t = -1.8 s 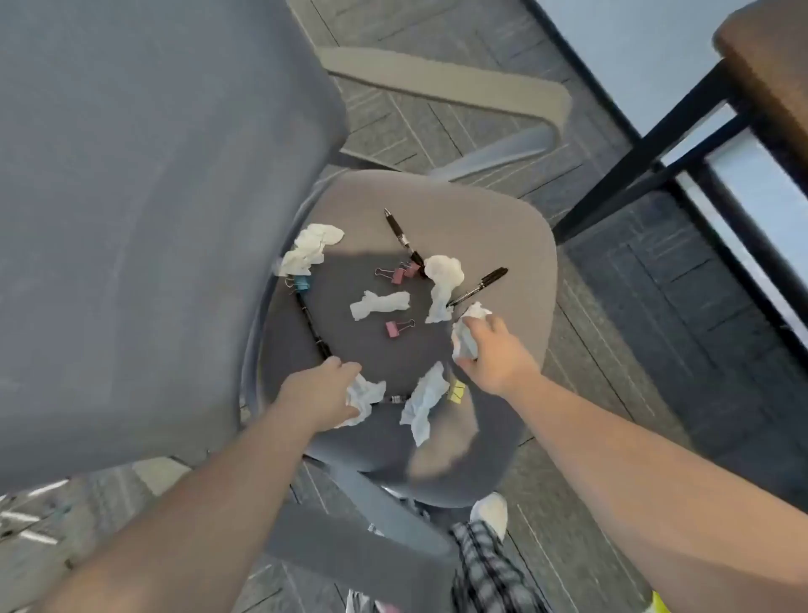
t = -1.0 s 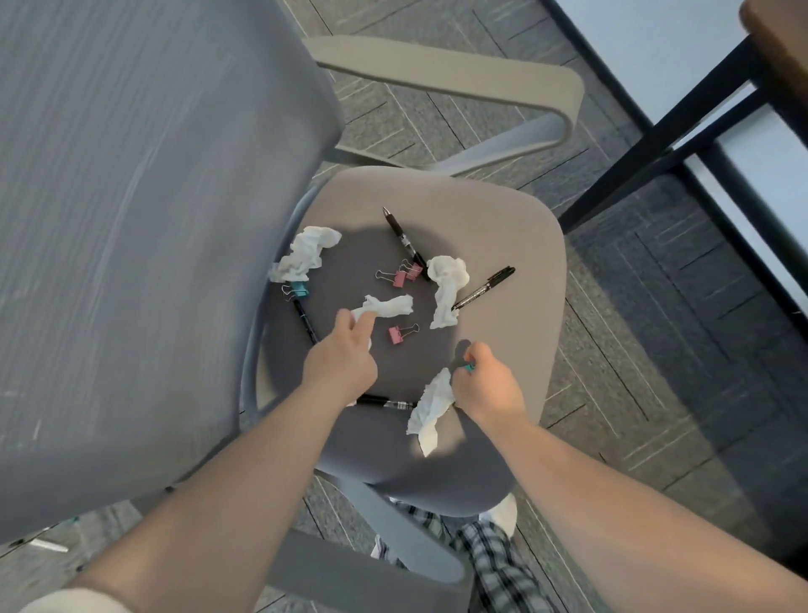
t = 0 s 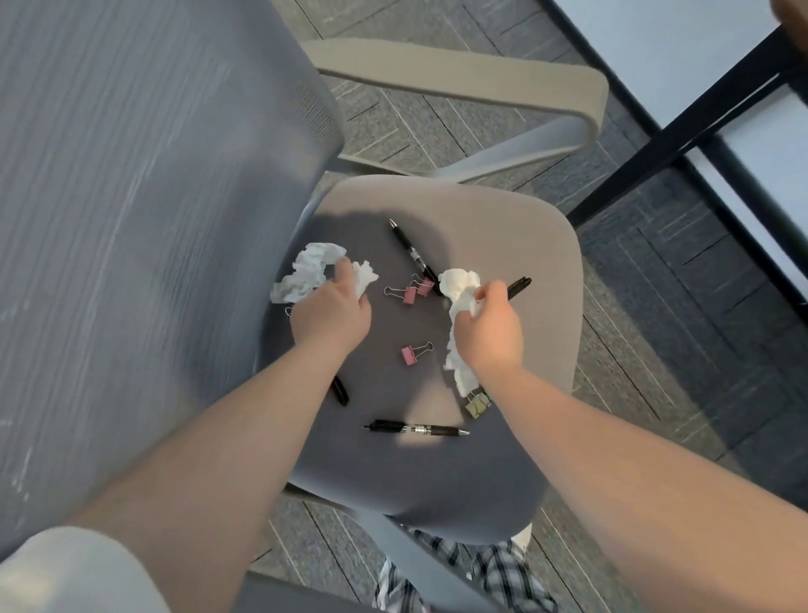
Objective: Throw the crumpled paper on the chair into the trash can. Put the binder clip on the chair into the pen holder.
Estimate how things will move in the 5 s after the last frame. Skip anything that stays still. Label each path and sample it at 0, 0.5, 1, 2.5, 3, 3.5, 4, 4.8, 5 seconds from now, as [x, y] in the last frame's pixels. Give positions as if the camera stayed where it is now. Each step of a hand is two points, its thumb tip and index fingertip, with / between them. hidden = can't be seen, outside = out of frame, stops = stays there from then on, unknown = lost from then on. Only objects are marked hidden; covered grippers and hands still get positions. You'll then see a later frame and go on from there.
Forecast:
crumpled white paper: [364, 274] [340, 273] [431, 263] outside outside outside hidden hidden hidden
crumpled white paper: [461, 364] [457, 354] [519, 361] outside outside outside hidden hidden hidden
crumpled white paper: [458, 287] [455, 290] [502, 285] outside outside outside hidden hidden hidden
crumpled white paper: [306, 270] [286, 280] [387, 248] hidden hidden hidden hidden hidden hidden
left hand: [359, 292]/[341, 262] [321, 297]/[315, 283] [407, 278]/[400, 271] outside outside outside outside outside [794, 491]/[750, 431]
right hand: [470, 310]/[474, 302] [459, 309]/[466, 311] [518, 308]/[523, 304] outside outside outside outside outside outside

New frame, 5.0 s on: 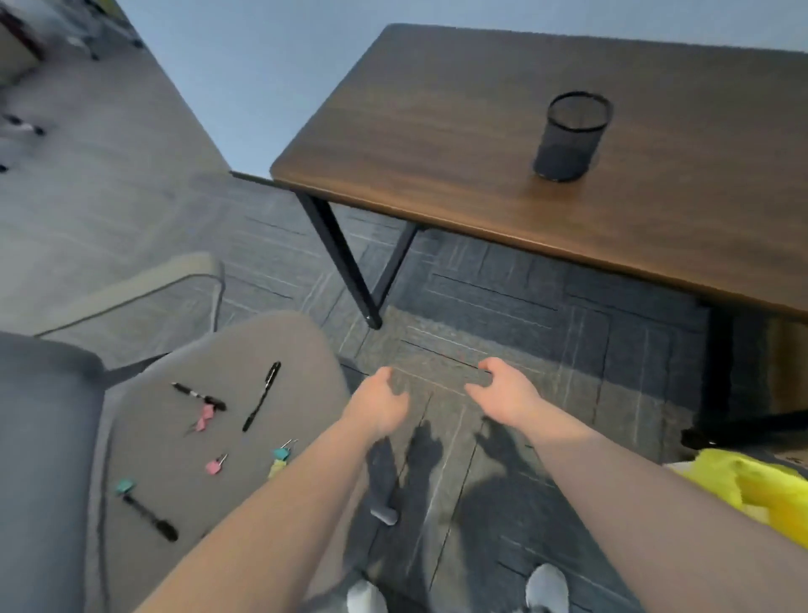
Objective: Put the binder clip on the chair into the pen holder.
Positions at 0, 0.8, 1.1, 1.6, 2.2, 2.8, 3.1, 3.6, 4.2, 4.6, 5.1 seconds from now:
pink binder clip: [213, 466] [213, 466] [229, 462] hidden hidden hidden hidden hidden hidden hidden hidden
pink binder clip: [201, 423] [201, 423] [201, 423] [201, 423] [201, 423] [201, 423] [201, 423] [204, 423] [187, 420] [175, 417] [284, 286]
pink binder clip: [207, 412] [207, 412] [207, 412] [207, 412] [207, 412] [207, 412] [207, 412] [213, 412] [209, 423] [216, 388] [323, 255]
teal binder clip: [124, 487] [124, 487] [124, 487] [124, 487] [124, 487] [146, 458] [157, 443] [197, 430] [189, 435] [169, 415] [274, 283]
blue binder clip: [282, 452] [282, 452] [275, 449] hidden hidden hidden hidden hidden hidden hidden [333, 254]
yellow binder clip: [276, 468] [276, 468] [276, 468] [276, 469] [261, 453] [227, 406] [224, 403] [224, 409] hidden hidden hidden
left hand: [406, 390]/[391, 371] [219, 479]/[217, 452] [222, 474]/[221, 460] [206, 488]/[211, 483] [131, 476]/[113, 464] [139, 471]/[124, 472] [163, 442]/[147, 443] [210, 424]/[196, 416] [193, 433]/[185, 433] [180, 417]/[166, 421] [294, 292]/[274, 292]
right hand: [467, 384]/[480, 363] [291, 452]/[270, 441] [277, 452]/[276, 438] [257, 478]/[277, 454] [252, 462]/[255, 449] [218, 411]/[225, 408] [206, 405]/[220, 400] [218, 410]/[214, 402] [205, 423]/[211, 417] [212, 387]/[225, 385] [313, 259]/[327, 256]

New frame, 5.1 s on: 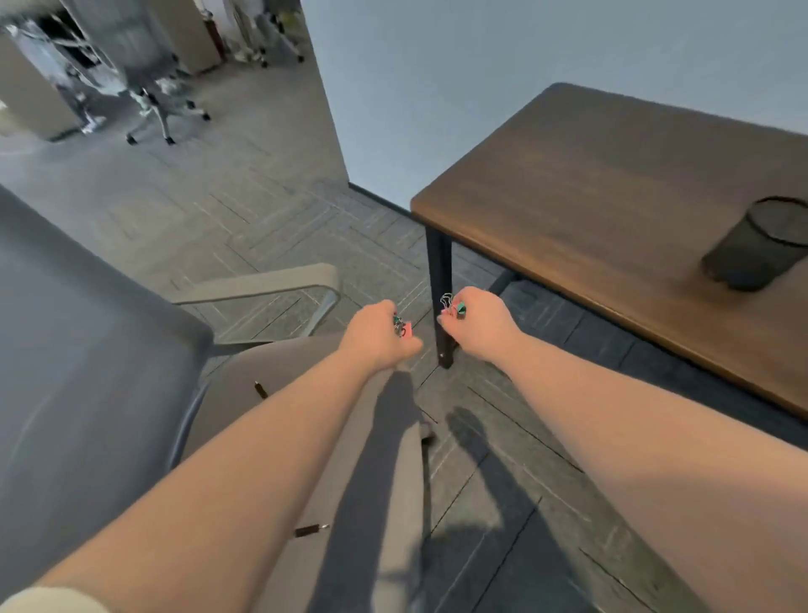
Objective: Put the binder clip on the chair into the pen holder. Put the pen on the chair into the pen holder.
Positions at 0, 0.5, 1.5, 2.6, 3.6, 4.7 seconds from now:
pink binder clip: [407, 330] [756, 217] hidden hidden hidden hidden
pink binder clip: [449, 307] outside hidden hidden hidden hidden
teal binder clip: [398, 324] [736, 207] [789, 198] hidden hidden hidden
blue binder clip: [461, 310] outside outside hidden hidden hidden
black capped pen: [307, 415] [307, 415] [307, 415] [307, 415] [307, 415] [259, 415]
black capped pen: [179, 500] [179, 500] [179, 500] [179, 500] [179, 500] [243, 491]
left hand: [415, 338]/[395, 332] [759, 233]/[725, 221] [793, 225]/[778, 210] [663, 271]/[639, 224] [226, 509]/[216, 492] [286, 508]/[271, 494]
right hand: [441, 309]/[452, 308] [801, 202]/[804, 197] [803, 208]/[806, 206] [713, 243]/[703, 210] [316, 442]/[304, 427] [265, 421]/[271, 405]

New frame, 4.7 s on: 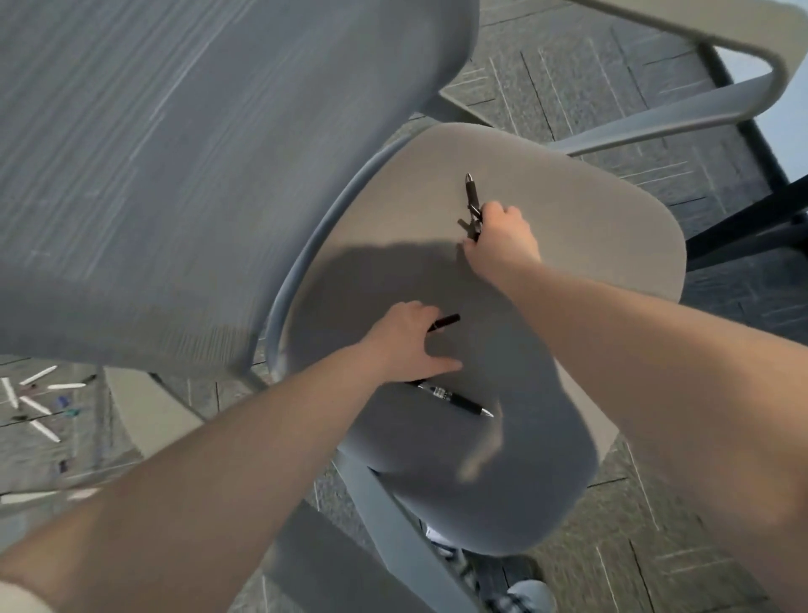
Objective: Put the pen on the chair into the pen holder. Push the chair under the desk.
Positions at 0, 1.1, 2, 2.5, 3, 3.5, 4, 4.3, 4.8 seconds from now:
black click pen: [475, 209] [761, 192] hidden hidden hidden hidden hidden hidden hidden
black click pen: [444, 394] [598, 253] hidden hidden hidden hidden hidden hidden hidden
black capped pen: [442, 324] [568, 241] hidden hidden hidden hidden hidden hidden hidden
left hand: [458, 364]/[435, 329] [545, 265]/[544, 257] unknown
right hand: [472, 238]/[485, 221] [756, 221]/[736, 232] unknown

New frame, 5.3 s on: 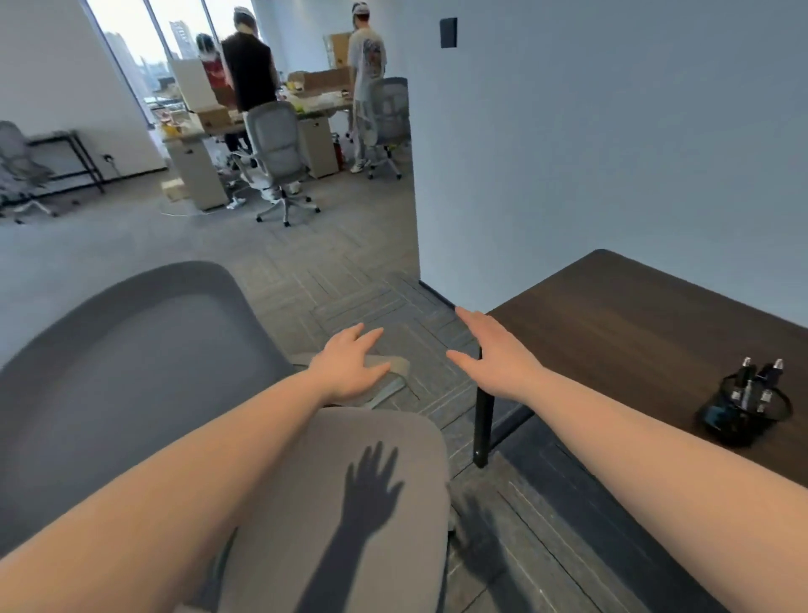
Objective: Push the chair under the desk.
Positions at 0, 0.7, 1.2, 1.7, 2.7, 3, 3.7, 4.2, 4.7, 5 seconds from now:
gray office chair: [259, 499] [259, 499] [259, 499] [249, 507] [330, 575] [358, 576] outside outside outside outside
left hand: [390, 363]/[378, 326] [128, 383]/[133, 338] [63, 343]/[69, 318] [41, 371]/[58, 348] [63, 541]/[101, 454] outside/[94, 555] outside outside outside outside
right hand: [446, 350]/[456, 304] [203, 430]/[222, 366] outside/[75, 363] outside/[16, 385] outside/[107, 556] outside outside outside outside outside

